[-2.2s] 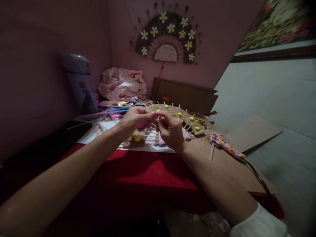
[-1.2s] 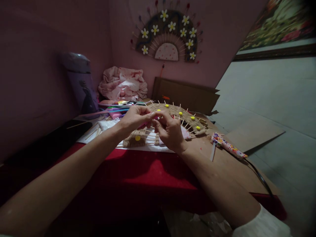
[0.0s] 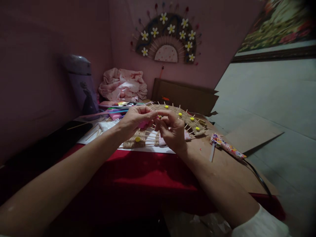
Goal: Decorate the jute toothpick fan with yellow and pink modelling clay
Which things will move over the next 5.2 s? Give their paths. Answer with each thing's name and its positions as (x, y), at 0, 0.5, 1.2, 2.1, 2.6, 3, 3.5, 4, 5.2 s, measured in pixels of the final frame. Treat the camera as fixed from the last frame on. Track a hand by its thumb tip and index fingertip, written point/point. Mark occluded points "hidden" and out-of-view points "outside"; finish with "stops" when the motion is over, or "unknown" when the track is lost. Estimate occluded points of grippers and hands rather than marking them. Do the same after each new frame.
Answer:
left hand: (162, 113)/(153, 118) (161, 112)/(152, 119) (162, 114)/(151, 120) (161, 112)/(154, 122) (162, 113)/(154, 122) (163, 114)/(153, 123) (164, 115)/(155, 124) (163, 113)/(156, 123) (163, 112)/(158, 123)

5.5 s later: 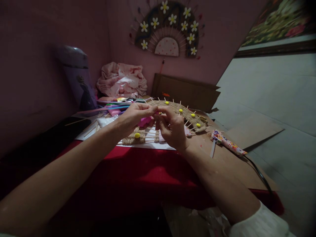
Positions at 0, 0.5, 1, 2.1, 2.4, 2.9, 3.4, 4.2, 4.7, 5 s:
large lump of pink modelling clay: (146, 121) (145, 121) (146, 121) (144, 120) (143, 120) (144, 120) (144, 120) (145, 121) (140, 114) (143, 118)
left hand: (164, 107)/(157, 119) (165, 108)/(158, 120) (166, 107)/(159, 120) (163, 103)/(156, 116) (161, 106)/(153, 114) (159, 105)/(155, 115) (160, 106)/(154, 116) (162, 107)/(153, 116) (153, 103)/(147, 109) (159, 107)/(152, 114)

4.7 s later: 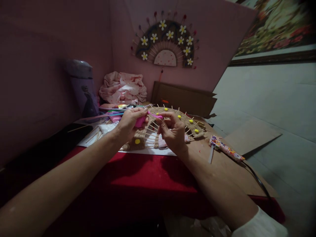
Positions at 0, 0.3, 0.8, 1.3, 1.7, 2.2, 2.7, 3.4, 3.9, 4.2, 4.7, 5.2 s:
large lump of pink modelling clay: (141, 121) (144, 125) (141, 122) (144, 121) (146, 124) (146, 128) stops
wooden toothpick: (166, 118) (166, 119) (167, 118) (164, 120) (164, 120) (166, 120) (162, 121) (163, 120) (163, 120) (160, 121) hidden hidden
left hand: (153, 111)/(147, 116) (158, 115)/(152, 121) (153, 113)/(149, 117) (152, 114)/(152, 113) (157, 114)/(152, 119) (159, 116)/(155, 123) (159, 114)/(154, 124) (159, 116)/(153, 124) (157, 112)/(155, 122) (159, 117)/(153, 122) (160, 115)/(155, 124) (161, 115)/(156, 125)
right hand: (156, 119)/(158, 118) (156, 119)/(157, 117) (157, 119)/(158, 118) (154, 121)/(155, 119) (155, 121)/(155, 119) (156, 121)/(155, 117) (153, 121)/(152, 116) (154, 120)/(153, 116) (155, 120)/(153, 119) (154, 122)/(151, 119) stops

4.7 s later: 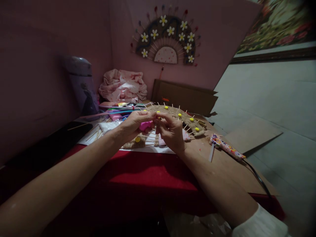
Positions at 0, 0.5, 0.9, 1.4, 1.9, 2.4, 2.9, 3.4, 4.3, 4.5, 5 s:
left hand: (160, 113)/(156, 122) (161, 113)/(156, 124) (162, 113)/(156, 126) (161, 116)/(153, 129) (163, 115)/(156, 126) stops
right hand: (154, 120)/(152, 117) (154, 121)/(151, 118) (152, 122)/(150, 120) (150, 124)/(150, 124) (152, 122)/(150, 120) (151, 121)/(149, 119) (152, 122)/(149, 119) (152, 121)/(151, 120) stops

